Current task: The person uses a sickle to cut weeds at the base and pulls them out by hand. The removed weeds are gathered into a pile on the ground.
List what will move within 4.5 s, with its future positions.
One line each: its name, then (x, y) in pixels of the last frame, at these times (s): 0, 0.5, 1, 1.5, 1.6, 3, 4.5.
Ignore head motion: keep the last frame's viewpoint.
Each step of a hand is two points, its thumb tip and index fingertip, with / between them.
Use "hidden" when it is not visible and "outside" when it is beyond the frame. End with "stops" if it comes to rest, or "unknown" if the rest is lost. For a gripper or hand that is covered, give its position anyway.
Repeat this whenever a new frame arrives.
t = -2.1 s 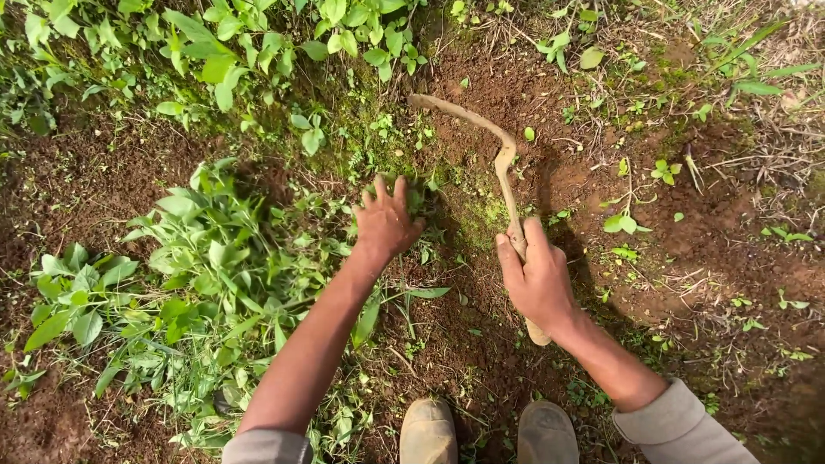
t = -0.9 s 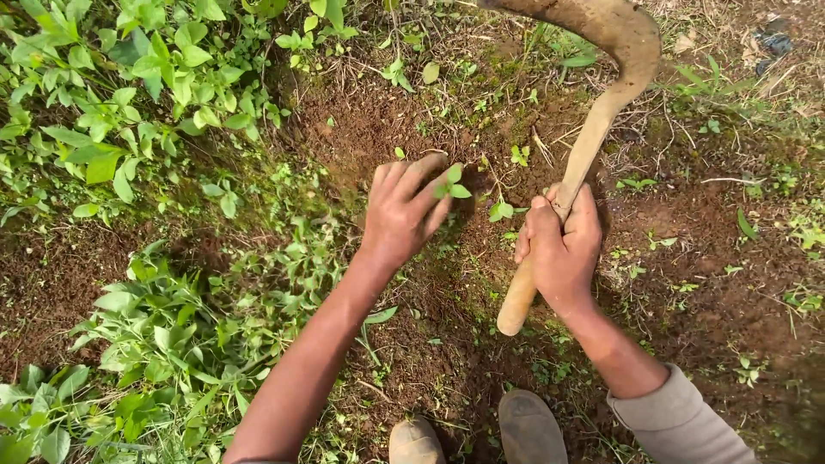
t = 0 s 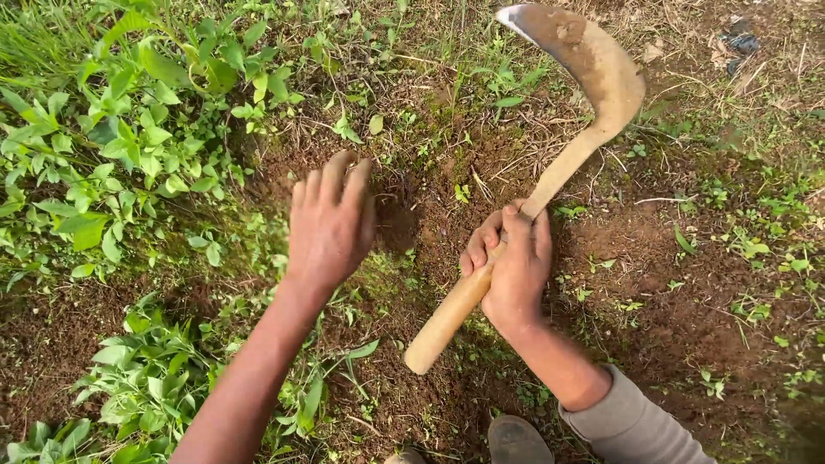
sickle with wooden handle: (557, 174) (480, 211) (446, 164) (436, 149) (435, 149) (426, 127) (398, 199)
left hand: (361, 193)/(368, 163) (427, 141)/(442, 137) (357, 128)/(356, 112) (403, 99)/(369, 82) (403, 90)/(358, 84) (346, 108)/(343, 121) (270, 188)/(262, 217)
right hand: (508, 205)/(495, 220) (450, 239)/(444, 245) (420, 182)/(422, 181) (403, 181)/(400, 178) (402, 191)/(400, 181) (406, 162)/(402, 161) (379, 256)/(376, 253)

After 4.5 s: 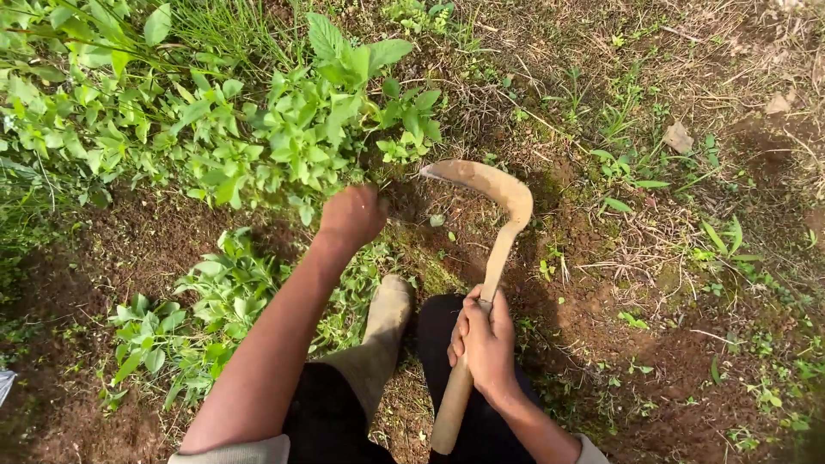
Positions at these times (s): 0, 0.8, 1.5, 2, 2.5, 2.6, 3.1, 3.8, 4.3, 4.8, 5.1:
sickle with wooden handle: (496, 262) (522, 224) (511, 219) (473, 242) (483, 207) (516, 206) (418, 266) (474, 182) (496, 151) (452, 157) (453, 158)
bunch of tall broad-leaved weeds: (361, 84) (356, 87) (354, 93) (361, 84) (325, 114) (324, 112) (323, 113) (240, 195) (227, 245) stops
small-leaved weed clump: (307, 129) (307, 129) (307, 129) (307, 129) (307, 129) (307, 129) (307, 129) (307, 129) (300, 103) (301, 94) (312, 101)
left hand: (382, 199)/(370, 221) (394, 170)/(399, 159) (380, 174)/(379, 160) (373, 171)/(406, 123) (364, 170)/(369, 144) (366, 167)/(370, 145) (360, 184)/(359, 192) (287, 247)/(282, 245) (349, 128)/(349, 86) (361, 118)/(346, 101) (370, 116)/(355, 104)
right hand: (467, 303)/(466, 300) (483, 248)/(482, 243) (472, 258)/(474, 256) (454, 281)/(457, 279) (452, 236)/(448, 242) (473, 225)/(476, 220) (411, 295)/(407, 295) (444, 219)/(446, 212) (464, 187)/(464, 179) (431, 191)/(431, 185) (438, 193)/(434, 185)

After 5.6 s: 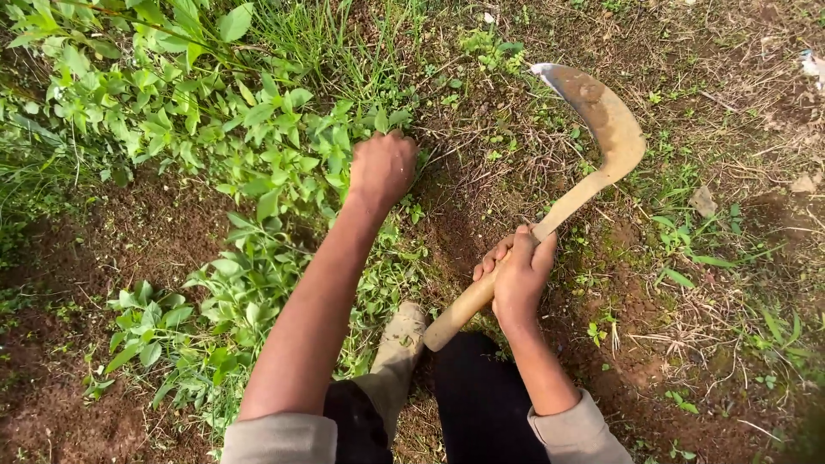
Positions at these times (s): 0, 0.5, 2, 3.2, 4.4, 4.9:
sickle with wooden handle: (567, 204) (485, 230) (498, 238) (469, 231) (451, 261) (452, 259)
small-leaved weed clump: (361, 131) (362, 134) (346, 145) (339, 152) hidden hidden
left hand: (404, 163)/(395, 166) (402, 172)/(394, 181) (379, 169)/(379, 162) (366, 171)/(361, 193) (362, 197)/(353, 214) (361, 211)/(348, 219)
right hand: (522, 229)/(514, 232) (471, 255)/(464, 257) (475, 278)/(470, 279) (454, 261)/(452, 263) (444, 292)/(439, 294) (443, 290)/(448, 294)

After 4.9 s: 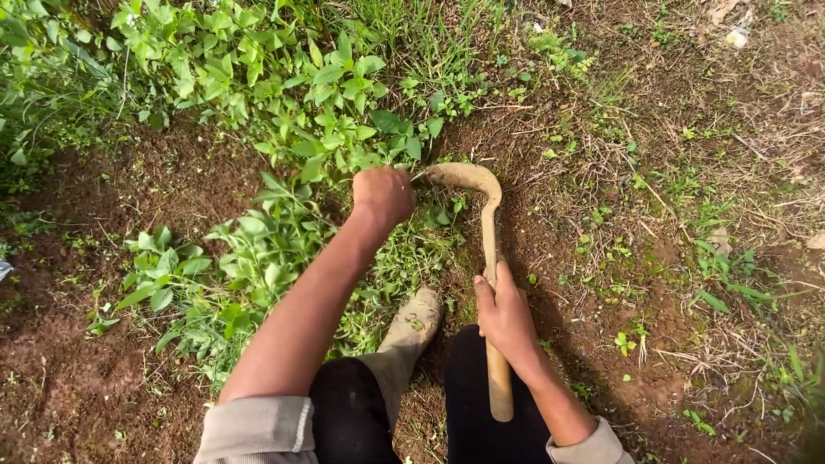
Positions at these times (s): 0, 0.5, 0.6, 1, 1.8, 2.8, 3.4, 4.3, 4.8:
sickle with wooden handle: (490, 251) (543, 181) (499, 204) (489, 228) (498, 186) (558, 201) (510, 254) (515, 258) (568, 243)
left hand: (401, 192)/(385, 198) (419, 156)/(407, 144) (420, 158)/(408, 160) (412, 177)/(399, 185) (412, 176)/(407, 171) (444, 200)/(430, 202) (412, 205)/(405, 209) (447, 177)/(447, 186) (450, 207)/(440, 206)
right hand: (478, 280)/(480, 285) (503, 212)/(499, 209) (486, 233)/(482, 232) (475, 254)/(472, 252) (487, 219)/(482, 216) (521, 239)/(518, 235) (506, 274)/(502, 276) (507, 280)/(502, 288) (541, 278)/(533, 276)

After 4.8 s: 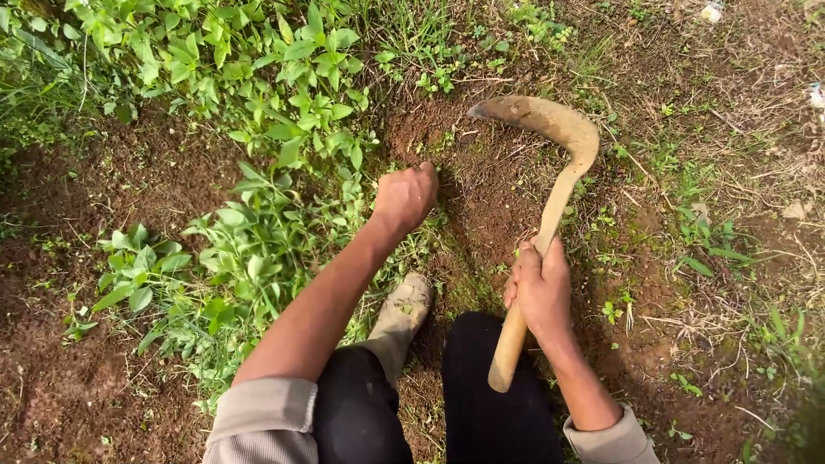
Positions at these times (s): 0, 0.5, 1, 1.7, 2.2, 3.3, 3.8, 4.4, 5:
sickle with wooden handle: (552, 213) (548, 229) (502, 276) (524, 222) (454, 190) (493, 167) (511, 149) (512, 138) (503, 116)
left hand: (433, 185)/(423, 185) (337, 239)/(321, 238) (334, 286)/(329, 274) (247, 280)/(260, 278) (282, 125)/(302, 124) (413, 113)/(420, 86) (416, 112)/(420, 103) (444, 100)/(454, 92) (435, 46)/(438, 41)
right hand: (526, 249)/(518, 248) (529, 260)/(524, 258) (499, 298)/(492, 292) (493, 245)/(492, 243) (429, 198)/(432, 199) (459, 188)/(454, 191) (479, 171)/(474, 174) (474, 162)/(470, 161) (478, 134)/(472, 138)

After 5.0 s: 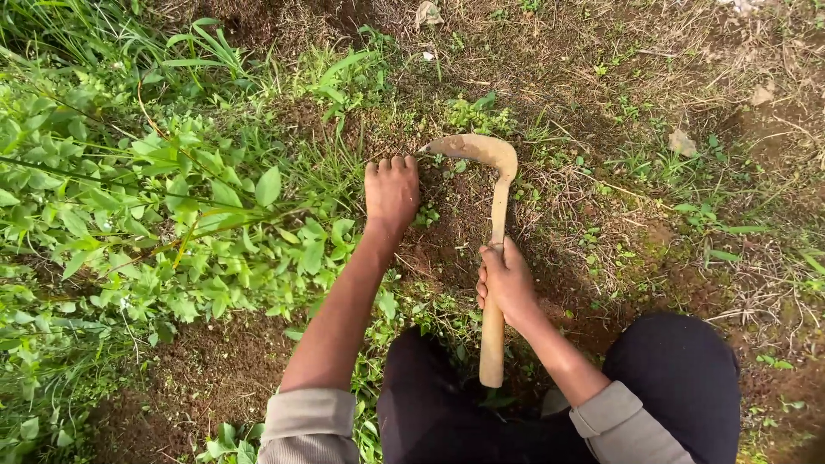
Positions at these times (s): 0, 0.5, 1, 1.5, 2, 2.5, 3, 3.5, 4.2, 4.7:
sickle with wooden handle: (498, 226) (513, 211) (551, 210) (521, 222) (475, 247) (471, 264) (472, 259) (471, 258) (539, 216) (566, 200)
small tuft of grass: hidden hidden (367, 167) (367, 167) (375, 195) (377, 199) (374, 202) (377, 202) (380, 237) hidden
left hand: (406, 181)/(404, 172) (396, 189)/(396, 187) (395, 195)/(399, 192) (405, 193)/(380, 179) (381, 219)/(375, 213) (383, 218)/(385, 228) (384, 218)/(389, 229) (391, 218)/(392, 229) (375, 256)/(375, 263) (415, 199)/(396, 199)
right hand: (486, 250)/(482, 253) (495, 239)/(489, 241) (514, 239)/(498, 251) (498, 252)/(493, 254) (466, 278)/(462, 279) (464, 288)/(461, 292) (466, 288)/(465, 284) (467, 286)/(465, 274) (512, 257)/(512, 252) (531, 236)/(532, 231)

